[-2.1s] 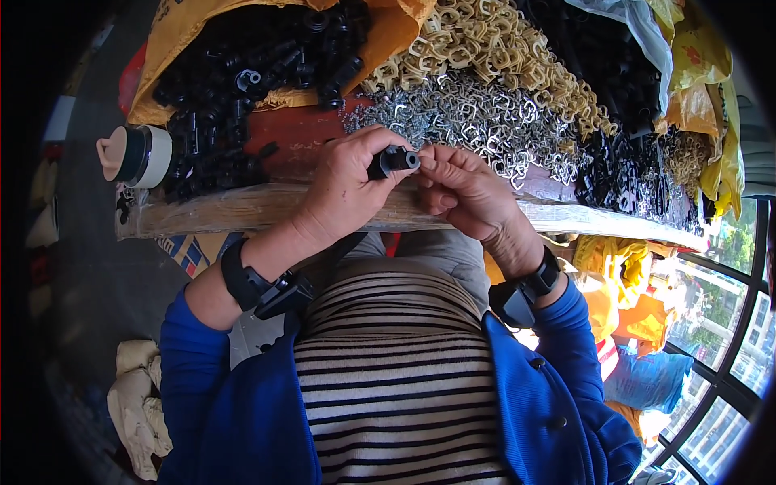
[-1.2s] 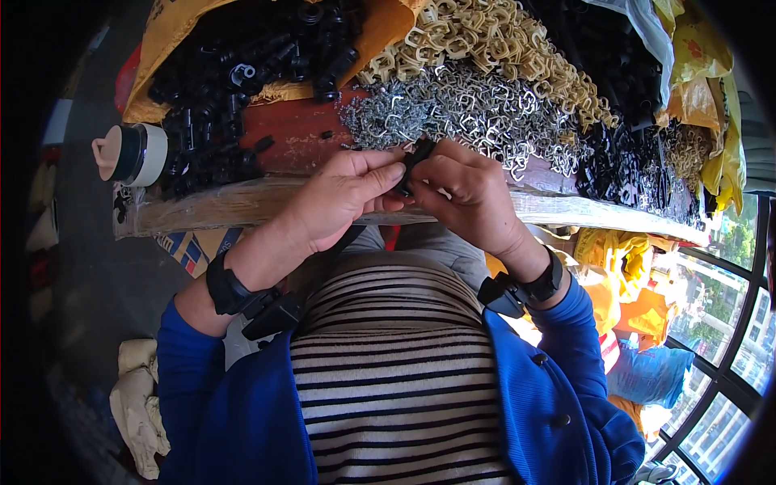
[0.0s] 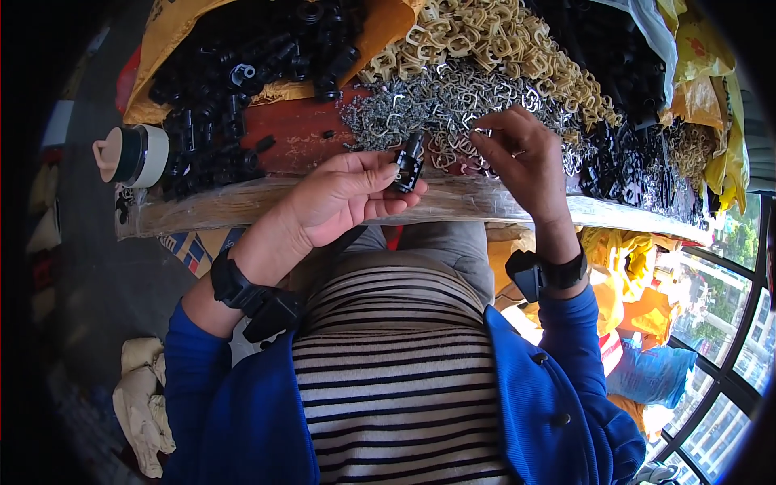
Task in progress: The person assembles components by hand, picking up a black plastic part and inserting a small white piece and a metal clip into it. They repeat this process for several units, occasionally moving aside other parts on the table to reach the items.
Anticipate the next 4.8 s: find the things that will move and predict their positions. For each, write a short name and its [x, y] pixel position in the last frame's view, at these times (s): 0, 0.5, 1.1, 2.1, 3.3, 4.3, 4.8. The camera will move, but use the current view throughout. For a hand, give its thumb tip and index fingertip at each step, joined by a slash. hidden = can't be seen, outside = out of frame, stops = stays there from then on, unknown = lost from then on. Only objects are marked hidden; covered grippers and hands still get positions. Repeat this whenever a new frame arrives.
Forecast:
black plastic tubular connector: [409, 164] [416, 148] [440, 138] [433, 141] [433, 151] [369, 122] [372, 128]
small metal clip: [409, 171] [416, 155] hidden hidden hidden hidden hidden
small metal clip: [481, 132] [502, 127] [461, 160] [462, 159] [442, 157] hidden hidden
left hand: [393, 167]/[414, 168] [398, 152]/[416, 148] [413, 142]/[430, 133] [408, 147]/[429, 142] [413, 167]/[430, 162] [349, 135]/[371, 133] unknown
right hand: [477, 146]/[480, 132] [509, 121]/[509, 126] [461, 169]/[463, 183] [465, 156]/[469, 154] [441, 175]/[451, 154] [419, 74]/[422, 70] [392, 62]/[406, 51]

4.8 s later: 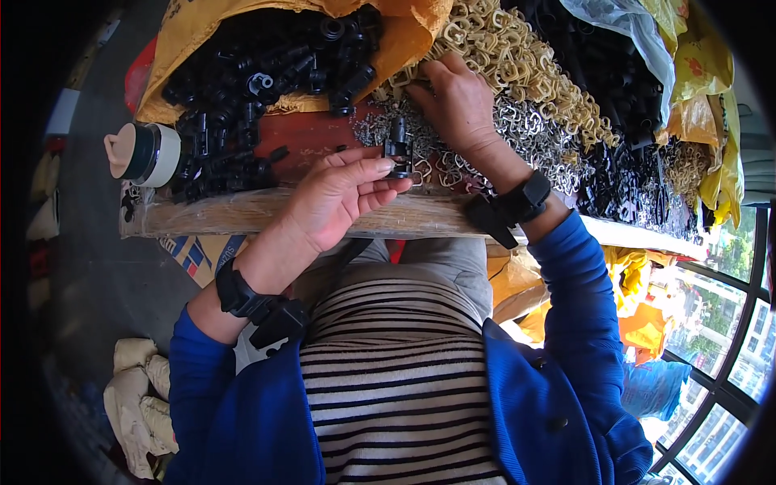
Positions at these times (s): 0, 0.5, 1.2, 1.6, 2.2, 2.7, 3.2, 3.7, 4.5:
black plastic tubular connector: [399, 149] [403, 155] [434, 183] [434, 182] [435, 177] [435, 170] [439, 176] [448, 181] [482, 170]
cream plastic retainer clip: hidden [445, 137] [437, 187] [437, 180] [439, 171] [437, 174] [438, 183] [446, 189] [480, 178]
right hand: [416, 87]/[428, 76] [452, 136]/[450, 137] [453, 188]/[444, 184] [455, 183]/[448, 178] [450, 170]/[450, 172] [445, 170]/[445, 165] [453, 183]/[453, 180] [460, 190]/[471, 172] [612, 190]/[614, 187]

